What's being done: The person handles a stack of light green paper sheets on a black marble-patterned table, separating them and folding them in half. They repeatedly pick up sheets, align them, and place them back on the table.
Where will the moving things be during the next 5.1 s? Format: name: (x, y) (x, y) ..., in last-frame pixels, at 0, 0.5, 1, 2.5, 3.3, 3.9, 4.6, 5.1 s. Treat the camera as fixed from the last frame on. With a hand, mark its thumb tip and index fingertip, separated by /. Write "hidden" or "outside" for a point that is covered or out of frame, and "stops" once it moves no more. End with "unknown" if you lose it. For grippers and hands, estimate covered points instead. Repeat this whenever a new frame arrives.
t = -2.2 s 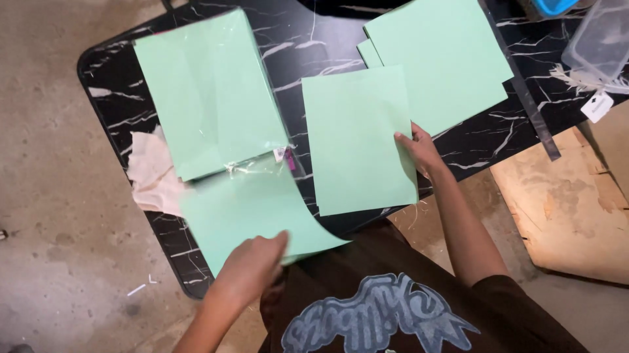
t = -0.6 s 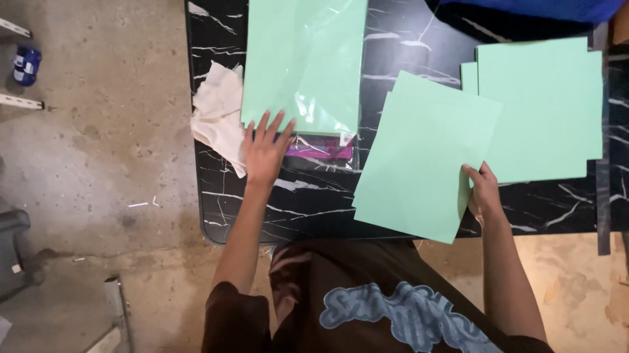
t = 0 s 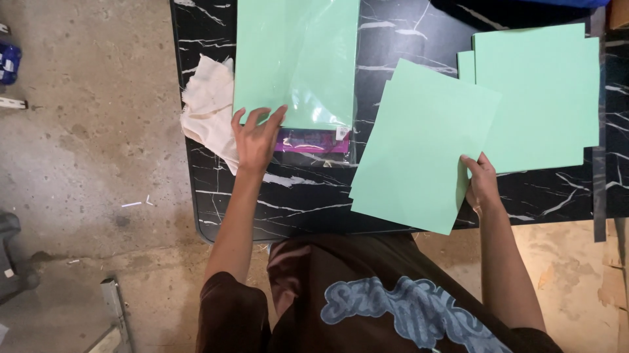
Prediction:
light green paper sheet: (295, 59) (293, 84) (310, 178) hidden hidden hidden hidden hidden
light green paper sheet: hidden hidden (311, 52) (311, 52) (315, 68) outside (448, 163) hidden
left hand: (279, 116)/(286, 102) (264, 154)/(278, 145) (263, 244)/(305, 219) (275, 133)/(274, 109) (279, 135)/(280, 132) (416, 309)/(423, 299) (446, 100)/(455, 74) (282, 136)/(276, 108)
right hand: (463, 157)/(461, 150) (465, 156)/(461, 150) (463, 152)/(460, 145) (468, 144)/(466, 144) (476, 147)/(466, 147) (470, 151)/(459, 153) (463, 155)/(460, 151) (471, 146)/(465, 143)

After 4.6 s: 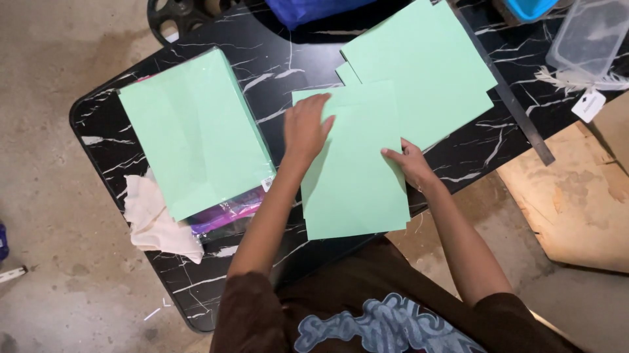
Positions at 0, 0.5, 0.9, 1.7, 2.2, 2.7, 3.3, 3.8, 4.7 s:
bunch of light green paper sheets: (354, 159) (348, 152) (351, 154) (343, 130) (346, 162) (343, 155) (350, 151) (354, 148) (348, 160)
light green paper sheet: (195, 133) (195, 133) (192, 134) (290, 281) (351, 160) hidden hidden hidden hidden
light green paper sheet: hidden hidden hidden (191, 130) (191, 130) (191, 130) (197, 127) (204, 143) (334, 174)
left hand: (333, 118)/(327, 95) (219, 204)/(201, 183) (212, 196)/(211, 194) (303, 308)/(314, 299) (314, 107)/(321, 106) (209, 175)/(207, 153) (219, 188)/(221, 173) (216, 210)/(208, 196) (330, 113)/(326, 110)
right hand: (381, 150)/(383, 145) (383, 140)/(381, 138) (385, 144)/(382, 142) (387, 148)/(392, 139) (398, 135)/(388, 141) (379, 148)/(379, 146) (384, 147)/(384, 141) stops

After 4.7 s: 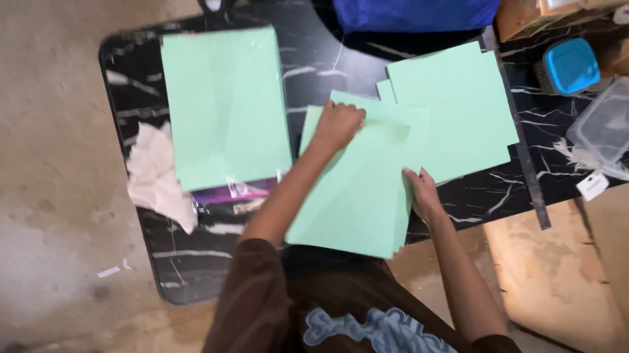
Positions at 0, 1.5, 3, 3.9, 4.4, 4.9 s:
light green paper sheet: (226, 108) (233, 152) (356, 178) hidden hidden hidden
light green paper sheet: hidden hidden (215, 114) (215, 114) (215, 114) (215, 127)
left hand: (362, 125)/(358, 121) (199, 231)/(199, 224) (340, 127)/(338, 100) (219, 181)/(207, 159) (214, 179)/(209, 168) (217, 193)/(211, 190)
right hand: (406, 169)/(402, 168) (408, 170)/(409, 168) (409, 156)/(401, 156) (396, 165)/(400, 163) stops

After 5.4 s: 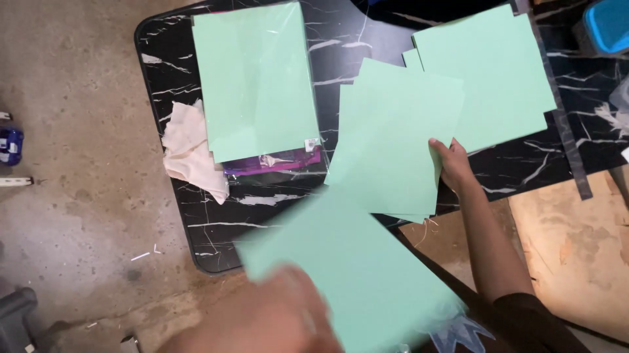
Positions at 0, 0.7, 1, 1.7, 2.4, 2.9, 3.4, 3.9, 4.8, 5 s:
bunch of light green paper sheets: (395, 138) (384, 147) (382, 148) (387, 143) (391, 146) (394, 126) (391, 150) (377, 150) (382, 145) (382, 146)
light green paper sheet: (349, 265) (377, 162) hidden hidden hidden hidden hidden hidden hidden hidden
light green paper sheet: (255, 82) (255, 82) (255, 82) (247, 86) (268, 180) (399, 182) (365, 140) (386, 137) hidden hidden
left hand: (305, 333)/(320, 322) (367, 100)/(367, 97) (324, 103)/(317, 83) (244, 157)/(242, 151) (274, 259)/(270, 258) (396, 153)/(398, 145) (353, 89)/(353, 89) (360, 95)/(366, 73) (248, 185)/(251, 185) (242, 196)/(245, 196)
right hand: (431, 140)/(432, 139) (427, 142)/(422, 140) (417, 147)/(420, 143) (423, 143)/(425, 138) (425, 146)/(426, 142) (421, 152)/(417, 146) (415, 146)/(416, 145) (436, 132)/(419, 143) (418, 145)/(420, 143) (419, 146)/(418, 142)

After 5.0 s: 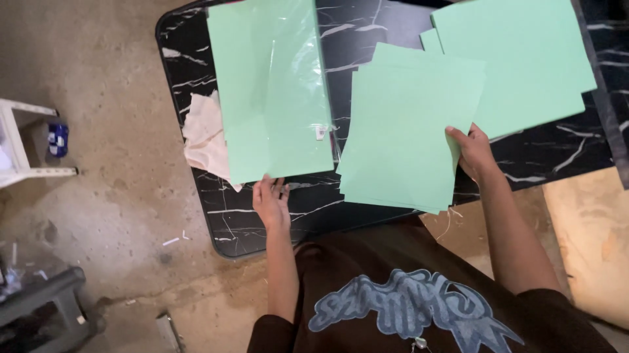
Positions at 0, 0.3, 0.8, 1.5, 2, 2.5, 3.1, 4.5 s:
bunch of light green paper sheets: (409, 128) (414, 131) (406, 158) (410, 124) (413, 124) (416, 124) (409, 127) (415, 123)
light green paper sheet: (272, 98) (251, 171) (425, 116) (399, 128) hidden hidden hidden hidden
light green paper sheet: hidden (280, 63) (280, 63) (280, 63) (272, 77) (279, 96) (299, 135) hidden
left hand: (266, 179)/(269, 178) (197, 226)/(192, 209) (417, 186)/(430, 171) (302, 155)/(301, 154) (266, 133)/(273, 141) (269, 160)/(269, 153) (284, 232)/(301, 166) (269, 138)/(276, 141)
right hand: (448, 128)/(448, 123) (454, 130)/(455, 128) (454, 136)/(451, 129) (450, 127)/(450, 127) (453, 129)/(455, 124) (456, 130)/(458, 124) (450, 134)/(450, 132) (460, 120)/(456, 121)

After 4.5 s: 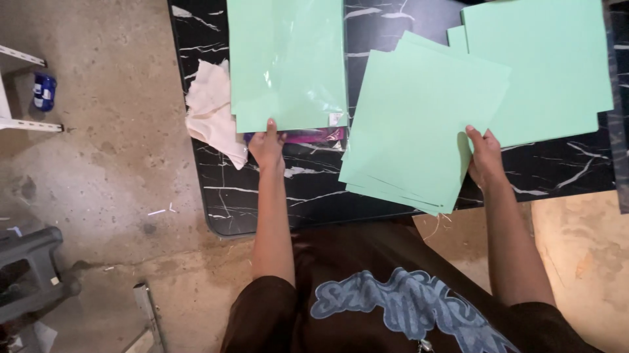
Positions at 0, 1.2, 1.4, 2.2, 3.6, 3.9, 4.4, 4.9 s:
bunch of light green paper sheets: (423, 124) (431, 136) (418, 127) (420, 125) (426, 124) (425, 126) (419, 125) (428, 123)
light green paper sheet: (288, 61) (397, 105) (398, 127) hidden hidden hidden hidden hidden
light green paper sheet: hidden (281, 55) (281, 55) (285, 63) (206, 196) (251, 163) (426, 121) (425, 127)
left hand: (272, 121)/(278, 125) (415, 193)/(443, 190) (405, 200)/(426, 200) (254, 128)/(263, 131) (123, 224)/(122, 209) (280, 207)/(263, 195) (420, 184)/(418, 181) (358, 145)/(349, 131)
right hand: (469, 127)/(465, 127) (459, 137)/(459, 130) (459, 134)/(461, 129) (458, 135)/(462, 130) (463, 135)/(467, 128) (463, 138)/(469, 132) (468, 133)/(464, 129) (465, 132)/(468, 127)

